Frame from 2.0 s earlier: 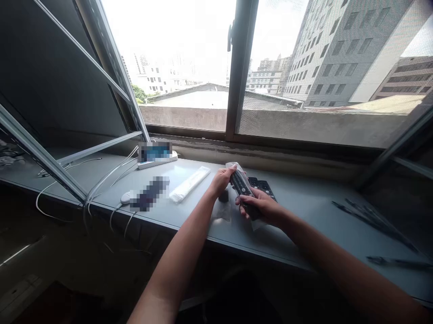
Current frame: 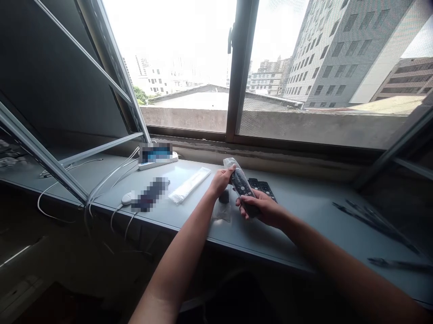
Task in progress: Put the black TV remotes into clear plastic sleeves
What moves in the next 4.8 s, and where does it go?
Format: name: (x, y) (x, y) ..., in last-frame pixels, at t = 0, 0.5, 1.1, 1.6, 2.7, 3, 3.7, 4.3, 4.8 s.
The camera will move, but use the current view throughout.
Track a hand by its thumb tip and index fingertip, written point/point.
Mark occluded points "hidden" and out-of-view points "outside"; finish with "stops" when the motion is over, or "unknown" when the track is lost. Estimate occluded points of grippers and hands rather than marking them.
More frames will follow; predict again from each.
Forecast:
black TV remote: (245, 193) (247, 196) (249, 199) (252, 199) (256, 206) (259, 208) (261, 205) (258, 217) (258, 210)
clear plastic sleeve: (242, 185) (242, 184) (243, 182) (242, 179) (241, 175) (224, 164) (231, 168) (228, 186) (234, 176)
right hand: (241, 197)/(240, 202) (241, 196)/(241, 199) (242, 194)/(242, 198) (243, 193)/(242, 196) (243, 191)/(243, 194) (243, 193)/(238, 192) (247, 190)/(238, 184) (240, 213)/(229, 210) (242, 204)/(231, 199)

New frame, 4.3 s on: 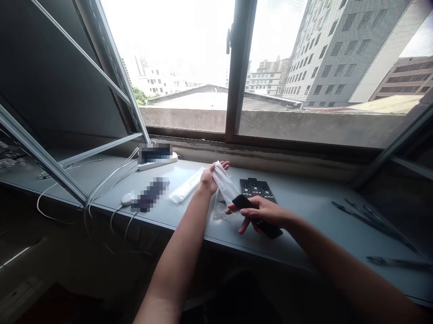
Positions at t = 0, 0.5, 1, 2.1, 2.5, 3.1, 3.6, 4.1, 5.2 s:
black TV remote: (257, 216) (257, 209) (258, 217) (257, 215) (260, 202) (252, 187) (252, 189) (252, 189) (258, 185)
clear plastic sleeve: (227, 186) (233, 175) (224, 173) (202, 174) (191, 185) stops
left hand: (217, 163)/(224, 162) (229, 163)/(232, 164) (224, 167)/(222, 163) (203, 182)/(199, 171) (240, 162)/(246, 168) (233, 162)/(236, 167) (229, 166)/(233, 170) stops
right hand: (239, 212)/(228, 209) (242, 204)/(230, 199) (242, 214)/(228, 211) (241, 212)/(230, 210) (248, 184)/(243, 190) (254, 179)/(241, 186) (252, 182)/(245, 184) (253, 183)/(245, 180) (256, 179)/(249, 178)

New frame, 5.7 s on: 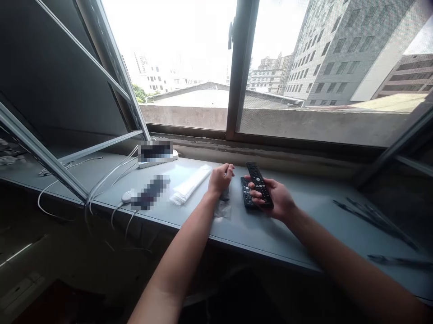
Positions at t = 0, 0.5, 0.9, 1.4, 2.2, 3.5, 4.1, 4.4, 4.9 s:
black TV remote: (260, 185) (256, 183) (257, 181) (250, 183) (261, 186) (240, 182) (236, 189) (236, 199) (236, 199)
left hand: (232, 165)/(235, 170) (232, 165)/(235, 170) (232, 165)/(235, 170) (231, 166)/(235, 172) (232, 166)/(235, 170) (234, 163)/(236, 168) (230, 178)/(231, 172) (228, 179)/(228, 170) (226, 177)/(220, 166)
right hand: (259, 179)/(248, 175) (259, 176)/(249, 176) (260, 177)/(249, 176) (257, 178)/(249, 175) (252, 188)/(254, 181) (243, 196)/(237, 179) (238, 196)/(232, 191) (236, 201)/(231, 193) (239, 199)/(232, 196)

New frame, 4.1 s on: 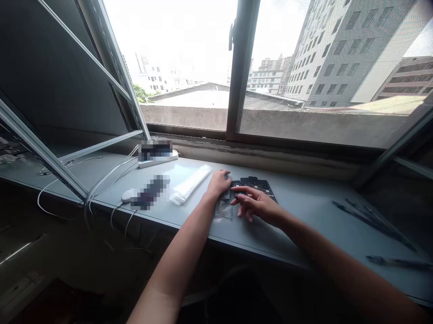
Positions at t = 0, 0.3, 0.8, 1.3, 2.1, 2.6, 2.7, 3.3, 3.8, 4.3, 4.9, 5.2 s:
black TV remote: (235, 189) (236, 199) stops
black TV remote: (225, 195) (225, 195) (222, 189) (232, 184) (246, 191) (245, 192) (245, 193) (247, 194) (250, 198) (253, 199) (264, 186) (253, 198)
clear plastic sleeve: (224, 202) (224, 202) (221, 196) (233, 188) (247, 196) (247, 196) (246, 195) (243, 188) (240, 177) (234, 171) (226, 173) (232, 179)
left hand: (230, 178)/(231, 173) (227, 179)/(228, 171) (225, 177)/(220, 167) (229, 169)/(228, 159) (236, 166)/(245, 171) (237, 165)/(248, 172) (237, 165)/(246, 171) (236, 163)/(247, 171) (235, 162)/(246, 171) (228, 160)/(238, 164) (218, 160)/(226, 157) (231, 166)/(239, 168)
right hand: (238, 196)/(232, 191) (235, 201)/(230, 194) (238, 199)/(231, 196) (243, 188)/(238, 182) (241, 194)/(235, 194) (241, 194)/(235, 194) (240, 195)/(235, 194) (240, 196)/(236, 197) (240, 195)/(236, 195) (242, 193)/(236, 195) (255, 177)/(250, 170) (243, 191)/(233, 185)

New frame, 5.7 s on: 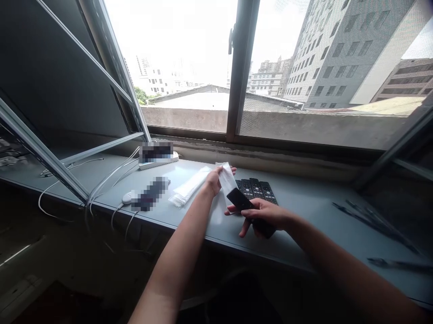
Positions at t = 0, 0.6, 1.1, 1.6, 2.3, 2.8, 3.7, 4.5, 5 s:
black TV remote: (251, 212) (251, 220) (250, 213) (251, 209) (250, 210) (252, 198) (256, 185) stops
clear plastic sleeve: (229, 185) (226, 187) (229, 184) (222, 173) (202, 174) (190, 186) stops
left hand: (223, 166)/(232, 165) (217, 165)/(226, 163) (222, 163)/(230, 164) (221, 168)/(221, 162) (208, 183)/(198, 167) (220, 175)/(214, 161) (232, 177)/(236, 176) stops
right hand: (242, 214)/(228, 210) (243, 224)/(227, 219) (241, 215)/(227, 211) (242, 210)/(228, 205) (240, 210)/(228, 206) (251, 186)/(237, 189) (258, 180)/(249, 180) (256, 182)/(247, 182) (251, 187)/(251, 182)

